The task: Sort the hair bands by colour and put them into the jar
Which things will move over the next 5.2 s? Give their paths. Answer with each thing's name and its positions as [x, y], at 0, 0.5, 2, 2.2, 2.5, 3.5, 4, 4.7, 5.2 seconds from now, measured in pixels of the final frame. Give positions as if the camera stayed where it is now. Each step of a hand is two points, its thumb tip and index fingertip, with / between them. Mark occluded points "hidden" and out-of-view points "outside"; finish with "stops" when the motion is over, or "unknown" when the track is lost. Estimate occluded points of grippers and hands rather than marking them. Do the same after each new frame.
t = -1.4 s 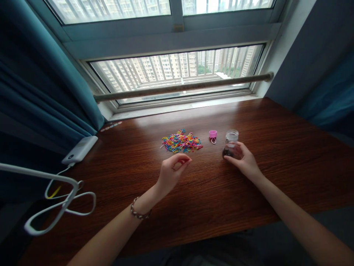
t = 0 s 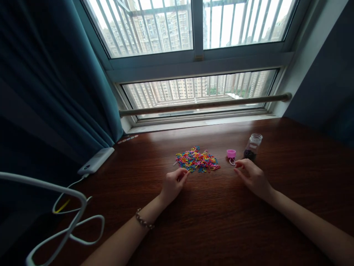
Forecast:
blue hair band: hidden hidden hidden hidden [201, 174] [197, 180] [194, 192] [194, 192] hidden
left hand: [188, 174]/[188, 177] [190, 179]/[190, 180] [179, 172]/[185, 169] [179, 173]/[185, 169] [178, 172]/[184, 170] [180, 173]/[181, 172] [181, 173]/[182, 173] [181, 172]/[184, 176] [182, 175]/[186, 173]
right hand: [237, 171]/[236, 165] [206, 183]/[203, 181] [206, 181]/[198, 182] [204, 180]/[199, 180] [204, 180]/[199, 182] [205, 186]/[198, 185] [205, 179]/[200, 179] [208, 176]/[201, 170] [209, 179]/[202, 180]

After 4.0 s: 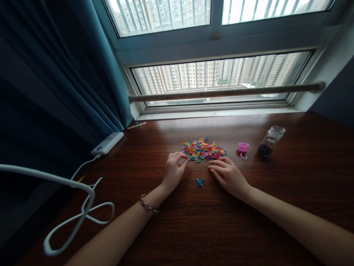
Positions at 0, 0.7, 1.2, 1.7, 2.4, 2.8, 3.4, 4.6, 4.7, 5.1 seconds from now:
blue hair band: hidden hidden hidden hidden [216, 156] [211, 168] hidden hidden hidden hidden
blue hair band: hidden hidden hidden hidden hidden hidden hidden [212, 157] [211, 157] [198, 190]
left hand: [189, 161]/[189, 162] [189, 160]/[191, 165] [189, 163]/[193, 162] [186, 159]/[185, 159] [186, 159]/[185, 155] [185, 157]/[186, 156] [194, 169]/[198, 166] [188, 157]/[189, 158] [186, 157]/[189, 156] [189, 158]/[193, 157]
right hand: [214, 170]/[208, 169] [218, 167]/[210, 160] [219, 170]/[211, 171] [227, 157]/[221, 155] [222, 160]/[217, 159] [217, 171]/[212, 169] [210, 179]/[203, 171] [213, 159]/[211, 159] [213, 159]/[212, 159] [204, 190]/[203, 190]

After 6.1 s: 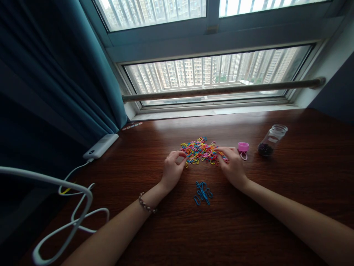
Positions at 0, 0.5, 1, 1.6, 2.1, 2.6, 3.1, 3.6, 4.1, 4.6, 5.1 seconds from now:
left hand: [187, 158]/[187, 157] [198, 172]/[201, 171] [188, 162]/[189, 161] [186, 159]/[187, 159] [186, 157]/[187, 157] [186, 157]/[189, 156] [187, 158]/[188, 156] [202, 184]/[208, 186] [188, 160]/[191, 159] [191, 162]/[199, 156] [189, 159]/[193, 155]
right hand: [219, 154]/[214, 151] [224, 150]/[217, 148] [221, 152]/[218, 145] [222, 148]/[220, 144] [224, 148]/[222, 144] [221, 152]/[216, 151] [220, 151]/[217, 149] [224, 148]/[219, 144] [226, 151]/[221, 155] [216, 155]/[215, 156] [219, 151]/[217, 151]

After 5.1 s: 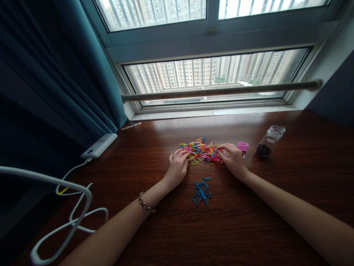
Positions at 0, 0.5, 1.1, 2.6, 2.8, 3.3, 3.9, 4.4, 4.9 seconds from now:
left hand: [188, 159]/[192, 155] [184, 155]/[183, 156] [193, 163]/[194, 157] [199, 179]/[202, 178] [193, 166]/[196, 169] [191, 164]/[193, 163] [192, 167]/[200, 164] [192, 169]/[199, 166] [187, 162]/[191, 161]
right hand: [218, 151]/[217, 152] [218, 151]/[216, 152] [218, 151]/[216, 152] [213, 155]/[210, 153] [214, 156]/[211, 157] [216, 153]/[214, 154] stops

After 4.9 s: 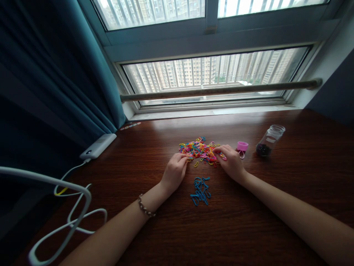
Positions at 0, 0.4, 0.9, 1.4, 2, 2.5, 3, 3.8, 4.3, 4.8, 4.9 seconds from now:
left hand: [187, 162]/[190, 162] [184, 160]/[188, 157] [196, 173]/[199, 170] [207, 185]/[213, 166] [205, 178]/[205, 162] [204, 178]/[205, 163] [193, 166]/[194, 164] [204, 174]/[209, 162] [204, 175]/[206, 160] [189, 160]/[191, 157] [192, 163]/[195, 161]
right hand: [216, 154]/[213, 154] [213, 159]/[210, 159] [219, 151]/[217, 149] [221, 151]/[218, 151] [222, 148]/[219, 146] [220, 150]/[216, 147] [216, 155]/[211, 153] [220, 151]/[215, 149] [223, 147]/[222, 140] [205, 175]/[198, 172] [212, 161]/[207, 158]

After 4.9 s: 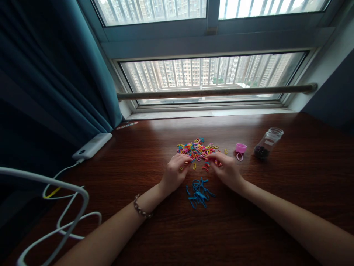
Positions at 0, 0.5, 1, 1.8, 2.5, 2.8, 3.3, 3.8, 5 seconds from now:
left hand: [191, 165]/[194, 163] [205, 188]/[209, 174] [208, 183]/[211, 165] [191, 164]/[190, 165] [200, 192]/[202, 193] [194, 173]/[195, 178] [174, 154]/[174, 153] [178, 156]/[182, 152] [170, 154]/[170, 156]
right hand: [211, 163]/[206, 160] [218, 154]/[213, 150] [219, 151]/[216, 148] [207, 169]/[203, 169] [222, 149]/[219, 149] [223, 149]/[219, 147] [217, 157]/[216, 151] [218, 153]/[215, 149] [218, 150]/[218, 149]

